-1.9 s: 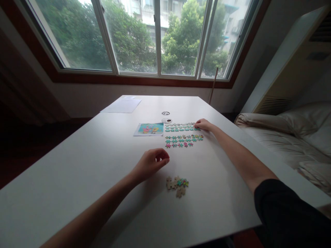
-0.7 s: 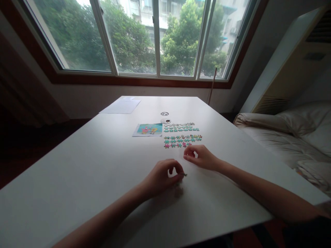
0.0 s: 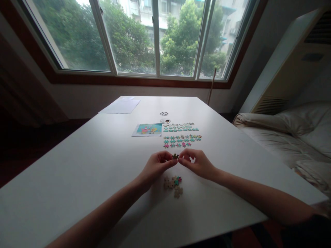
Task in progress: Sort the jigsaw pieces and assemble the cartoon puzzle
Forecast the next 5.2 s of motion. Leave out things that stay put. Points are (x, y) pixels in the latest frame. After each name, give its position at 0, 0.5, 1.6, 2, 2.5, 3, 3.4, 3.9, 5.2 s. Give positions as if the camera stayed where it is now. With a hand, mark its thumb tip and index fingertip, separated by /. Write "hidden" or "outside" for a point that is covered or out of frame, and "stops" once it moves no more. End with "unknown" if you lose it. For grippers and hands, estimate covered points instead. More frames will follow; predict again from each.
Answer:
green and yellow jigsaw piece: (176, 156) (176, 158) (198, 124) stops
pink and teal jigsaw piece: (178, 180) (178, 180) (178, 180) (178, 180) (178, 180) (178, 179) (179, 178) (180, 173) (181, 144)
left hand: (179, 161)/(173, 163) (180, 163)/(175, 164) (172, 160)/(170, 162) (171, 160)/(169, 162) (171, 161)/(170, 163) (175, 184)/(181, 179) (177, 182)/(182, 178) (177, 175)/(180, 174) (171, 154)/(168, 153)
right hand: (179, 160)/(180, 161) (180, 159)/(182, 161) (199, 125)/(200, 127) (197, 125)/(197, 124) (196, 124)/(196, 123) (187, 133)/(187, 133) (182, 155)/(181, 156) (181, 157)/(179, 158) (184, 144)/(185, 148)

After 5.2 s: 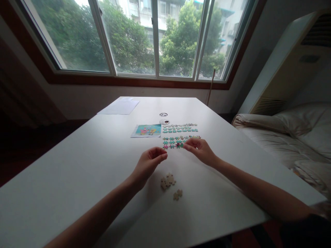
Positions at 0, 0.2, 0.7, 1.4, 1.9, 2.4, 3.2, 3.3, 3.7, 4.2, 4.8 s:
pink and teal jigsaw piece: (180, 145) (185, 140) (195, 144) stops
green edge jigsaw piece: hidden hidden (170, 178) (170, 178) (170, 178) (169, 176) (167, 159) (167, 158) (171, 158) (173, 162) (185, 141)
left hand: (170, 155)/(167, 155) (168, 155)/(165, 155) (165, 154)/(163, 154) (164, 154)/(162, 155) (172, 189)/(170, 175) (167, 185)/(168, 183) (170, 158)/(168, 161) (170, 155)/(168, 158) (172, 156)/(168, 159) (175, 160)/(171, 162) (165, 162)/(165, 163)
right hand: (183, 146)/(184, 149) (188, 141)/(189, 143) (197, 144)/(200, 147) (197, 145)/(195, 145) (196, 144)/(195, 145) (188, 152)/(186, 152) (182, 161)/(181, 161) (180, 163)/(179, 163) (176, 164)/(176, 164) (176, 166)/(177, 166) (184, 145)/(186, 147)

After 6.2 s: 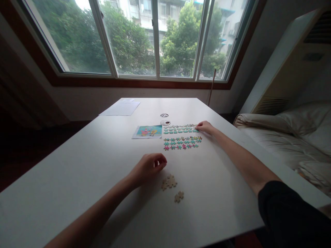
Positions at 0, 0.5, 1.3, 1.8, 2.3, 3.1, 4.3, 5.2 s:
red and green jigsaw piece: (172, 182) (172, 182) (174, 177) (174, 168) (176, 163) (183, 151) (202, 146) (203, 146)
left hand: (164, 163)/(165, 165) (168, 176)/(168, 174) (172, 176)/(170, 180) (173, 165)/(173, 171) (173, 162)/(172, 166) (168, 166)/(168, 169) (172, 180)/(175, 178) (172, 179)/(174, 177)
right hand: (196, 129)/(197, 129) (195, 125)/(196, 126) (184, 160)/(185, 160) (178, 168)/(178, 169) (179, 162)/(180, 164) (187, 151)/(189, 154) (205, 146)/(203, 146) (187, 167)/(185, 167)

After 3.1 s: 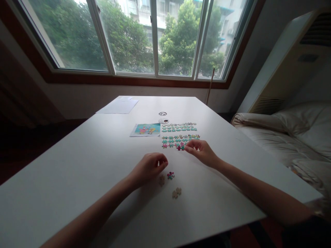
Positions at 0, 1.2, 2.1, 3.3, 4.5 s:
red and green jigsaw piece: (181, 148) (199, 143) stops
magenta and blue jigsaw piece: (170, 176) (172, 173) (172, 174) (178, 152) (206, 143)
green and pink jigsaw piece: (162, 180) (162, 180) (162, 180) (162, 180) (162, 170)
left hand: (166, 163)/(166, 166) (170, 176)/(172, 175) (169, 175)/(172, 173) (170, 166)/(170, 159) (161, 175)/(162, 169)
right hand: (185, 148)/(187, 151) (202, 144)/(201, 143) (184, 163)/(182, 164) (182, 151)/(183, 154) (208, 143)/(208, 143)

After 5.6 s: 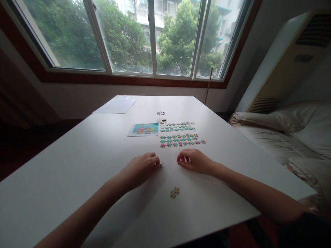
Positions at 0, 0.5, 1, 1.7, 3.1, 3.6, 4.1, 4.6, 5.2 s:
green and pink jigsaw piece: (160, 165) (170, 167) (182, 145) (201, 134) (202, 139) stops
teal jigsaw piece: (175, 192) (175, 192) (175, 192) (174, 187) (171, 161) (172, 162) (174, 157) (174, 158) (203, 133)
left hand: (156, 165)/(158, 168) (166, 167)/(167, 171) (163, 164)/(163, 166) (177, 191)/(174, 183) (169, 161)/(168, 163) (170, 170)/(174, 168) (169, 158)/(168, 161) (169, 159)/(169, 162) (165, 157)/(165, 160)
right hand: (181, 163)/(179, 163) (174, 168)/(175, 168) (186, 145)/(187, 148) (204, 134)/(205, 136) (179, 157)/(178, 159) (174, 163)/(176, 167) (177, 157)/(178, 159) (177, 159)/(178, 161) (206, 133)/(205, 135)

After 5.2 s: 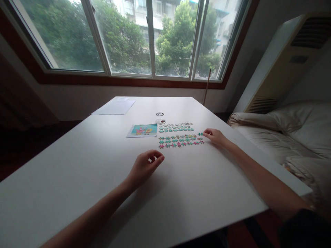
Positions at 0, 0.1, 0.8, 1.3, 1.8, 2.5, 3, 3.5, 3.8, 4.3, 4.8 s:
cartoon reference picture: (142, 131) (142, 131) (142, 131) (142, 131) (140, 130) (131, 155) stops
left hand: (163, 157)/(163, 160) (164, 157)/(163, 160) (164, 159)/(164, 162) (158, 159)/(159, 160) (141, 143)/(142, 137) (131, 184)/(132, 166) (120, 155)/(124, 150) (117, 151)/(119, 149) stops
right hand: (204, 133)/(203, 135) (204, 135)/(203, 136) (202, 135)/(201, 135) (191, 141)/(190, 141) (179, 160)/(176, 161) (151, 187)/(143, 165) (149, 186)/(143, 166) (149, 185)/(144, 165) (149, 186)/(144, 166) (160, 141)/(156, 139) (166, 128)/(165, 128)

